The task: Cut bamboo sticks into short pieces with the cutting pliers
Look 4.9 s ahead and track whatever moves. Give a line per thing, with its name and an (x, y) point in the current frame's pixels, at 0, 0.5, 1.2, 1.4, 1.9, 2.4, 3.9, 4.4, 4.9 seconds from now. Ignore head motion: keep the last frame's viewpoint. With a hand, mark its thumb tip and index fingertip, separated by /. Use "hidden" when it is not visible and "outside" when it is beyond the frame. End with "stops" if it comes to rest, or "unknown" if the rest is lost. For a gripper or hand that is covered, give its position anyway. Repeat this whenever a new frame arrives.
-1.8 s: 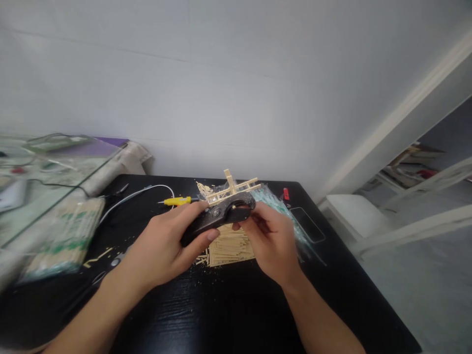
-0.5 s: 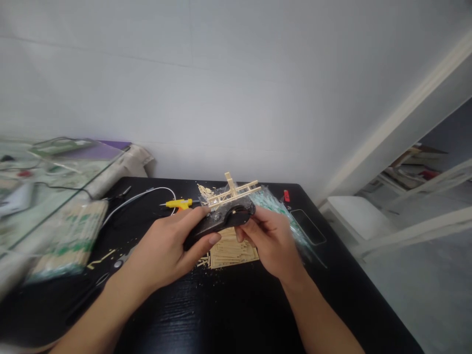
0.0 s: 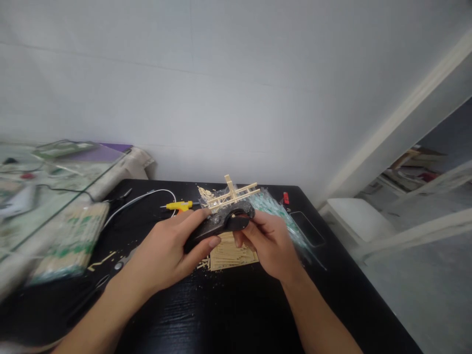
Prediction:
left hand: (213, 236)/(212, 223) (213, 236)/(212, 222) (214, 234)/(209, 227) (214, 235)/(211, 224) (215, 233)/(208, 228) (217, 233)/(209, 227) (217, 233)/(207, 232) (218, 234)/(204, 234) (218, 233)/(208, 227)
right hand: (239, 217)/(241, 243) (238, 218)/(240, 246) (238, 216)/(235, 237) (237, 216)/(239, 241) (235, 218)/(236, 230) (236, 217)/(236, 229) (237, 216)/(239, 226) (237, 217)/(238, 225) (236, 218)/(242, 224)

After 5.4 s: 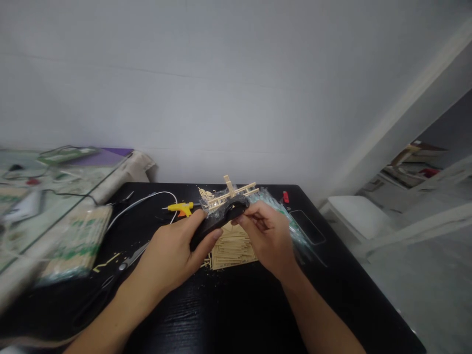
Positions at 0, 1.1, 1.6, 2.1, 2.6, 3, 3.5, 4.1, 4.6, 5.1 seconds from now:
black cutting pliers: (217, 217) (216, 217) (216, 217) (216, 216) (217, 216) (216, 216) (213, 246) (178, 276) (169, 267) (161, 250)
long bamboo stick: (233, 207) hidden hidden hidden hidden hidden (233, 278) (219, 294) (208, 296) (192, 287)
left hand: (217, 230)/(205, 233) (215, 231)/(207, 227) (215, 230)/(208, 226) (215, 230)/(208, 223) (215, 231)/(212, 218) (215, 229)/(205, 234) (225, 261)/(221, 271) (198, 295)/(196, 291) (188, 283)/(188, 283) (179, 263)/(175, 268)
right hand: (238, 215)/(240, 223) (235, 214)/(238, 222) (234, 217)/(238, 223) (234, 215)/(237, 222) (233, 215)/(240, 223) (233, 217)/(235, 223) (250, 234)/(252, 232) (247, 285)/(252, 296) (235, 306)/(236, 313) (236, 260)/(233, 262)

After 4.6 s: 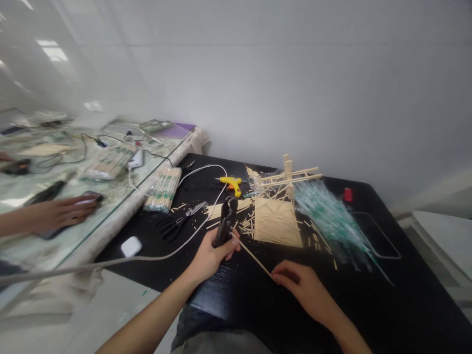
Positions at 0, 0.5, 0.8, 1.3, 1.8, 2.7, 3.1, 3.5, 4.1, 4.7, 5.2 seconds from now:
black cutting pliers: (225, 222) (221, 207) (220, 210) (224, 211) (209, 213) (184, 209) (235, 215) (268, 228) (259, 237) (258, 237) (261, 240)
long bamboo stick: (252, 256) (242, 243) (239, 242) (227, 239) (228, 228) (212, 227) (244, 245) (264, 249) (258, 250) hidden hidden
short bamboo piece: hidden hidden hidden hidden (238, 279) (241, 236) (252, 252) (261, 259) hidden hidden hidden
left hand: (240, 238)/(238, 239) (234, 221)/(230, 224) (230, 223)/(227, 223) (228, 222)/(225, 219) (222, 219)/(219, 213) (204, 216)/(198, 212) (240, 224)/(238, 221) (267, 237)/(266, 231) (261, 245)/(261, 239) stops
right hand: (274, 273)/(273, 279) (277, 238)/(274, 239) (270, 237)/(268, 242) (275, 242)/(265, 241) (239, 271)/(238, 282) (238, 240)/(235, 244) (249, 256)/(250, 256) (258, 260)/(255, 256) (254, 256)/(251, 256) stops

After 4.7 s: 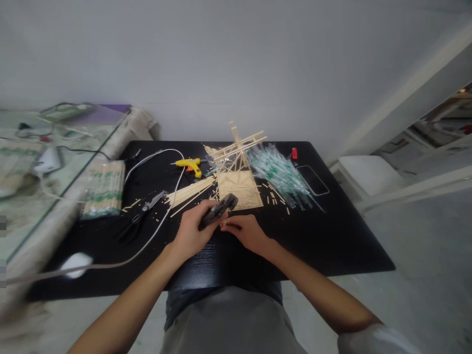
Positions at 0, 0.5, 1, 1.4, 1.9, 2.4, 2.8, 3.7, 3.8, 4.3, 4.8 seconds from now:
black cutting pliers: (218, 210) (222, 212) (223, 213) (198, 212) (202, 227) (212, 227) (211, 228) (211, 227) (211, 228) (211, 225) (209, 214)
short bamboo piece: hidden hidden hidden (224, 222) hidden hidden hidden hidden hidden hidden (238, 223)
left hand: (223, 217)/(223, 211) (223, 219)/(224, 212) (225, 219)/(227, 212) (202, 221)/(200, 214) (188, 236)/(193, 223) (197, 235)/(202, 222) (188, 234)/(197, 229) (189, 233)/(199, 224) (188, 234)/(199, 224) (190, 234)/(197, 226) (212, 221)/(204, 225)
right hand: (221, 228)/(218, 227) (222, 229)/(220, 228) (223, 228)/(220, 229) (222, 229)/(220, 228) (223, 229)/(223, 205) (226, 228)/(221, 208) (226, 229)/(219, 211) (227, 229)/(221, 214) (227, 229)/(221, 214) (225, 230)/(222, 212) (242, 226)/(241, 225)

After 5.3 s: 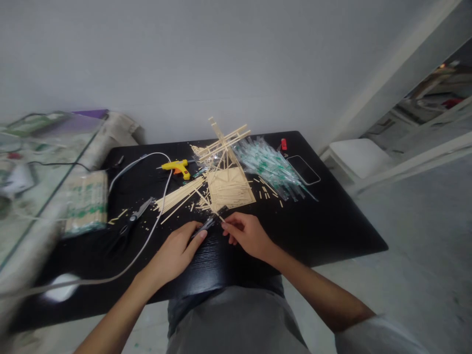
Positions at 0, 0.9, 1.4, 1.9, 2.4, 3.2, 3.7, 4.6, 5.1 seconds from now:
black cutting pliers: (204, 227) (210, 226) (211, 234) (214, 227) (187, 217) (203, 242) (211, 234) (210, 233) (205, 236)
long bamboo stick: (215, 210) (212, 210) (209, 214) (195, 220) (200, 224) (211, 260) (217, 271) hidden hidden
short bamboo piece: hidden hidden hidden (230, 244) (234, 233) (224, 250) (221, 275) hidden hidden
left hand: (205, 231)/(205, 234) (208, 232)/(200, 243) (208, 242)/(208, 244) (206, 234)/(201, 246) (189, 223)/(186, 220) (194, 263)/(191, 262) (205, 256)/(203, 256) (213, 237)/(216, 234) (216, 241)/(214, 238)
right hand: (221, 225)/(222, 229) (222, 225)/(222, 236) (225, 237)/(226, 248) (224, 236)/(221, 247) (229, 233)/(228, 231) (216, 247)/(218, 246) (214, 276)/(211, 273) (214, 241)/(213, 243) (215, 241)/(214, 241)

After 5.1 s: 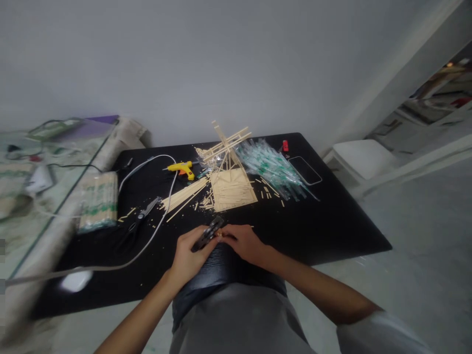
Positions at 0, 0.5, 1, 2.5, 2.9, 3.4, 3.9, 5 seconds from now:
black cutting pliers: (209, 233) (201, 229) (207, 237) (199, 230) (207, 226) (210, 226) (207, 174) (219, 157)
long bamboo stick: hidden hidden hidden (225, 229) (225, 229) (215, 218) (204, 160) (218, 147)
left hand: (219, 238)/(217, 235) (199, 239)/(200, 229) (189, 247)/(194, 232) (203, 233)/(196, 230) (211, 230)/(203, 239) (210, 230)/(203, 239) (207, 179)/(199, 190) (217, 169)/(206, 175)
right hand: (218, 239)/(217, 239) (218, 239)/(216, 223) (225, 237)/(215, 225) (255, 213)/(253, 212) (239, 219)/(236, 217) (225, 224)/(222, 234) (221, 171)/(217, 177) (230, 157)/(231, 171)

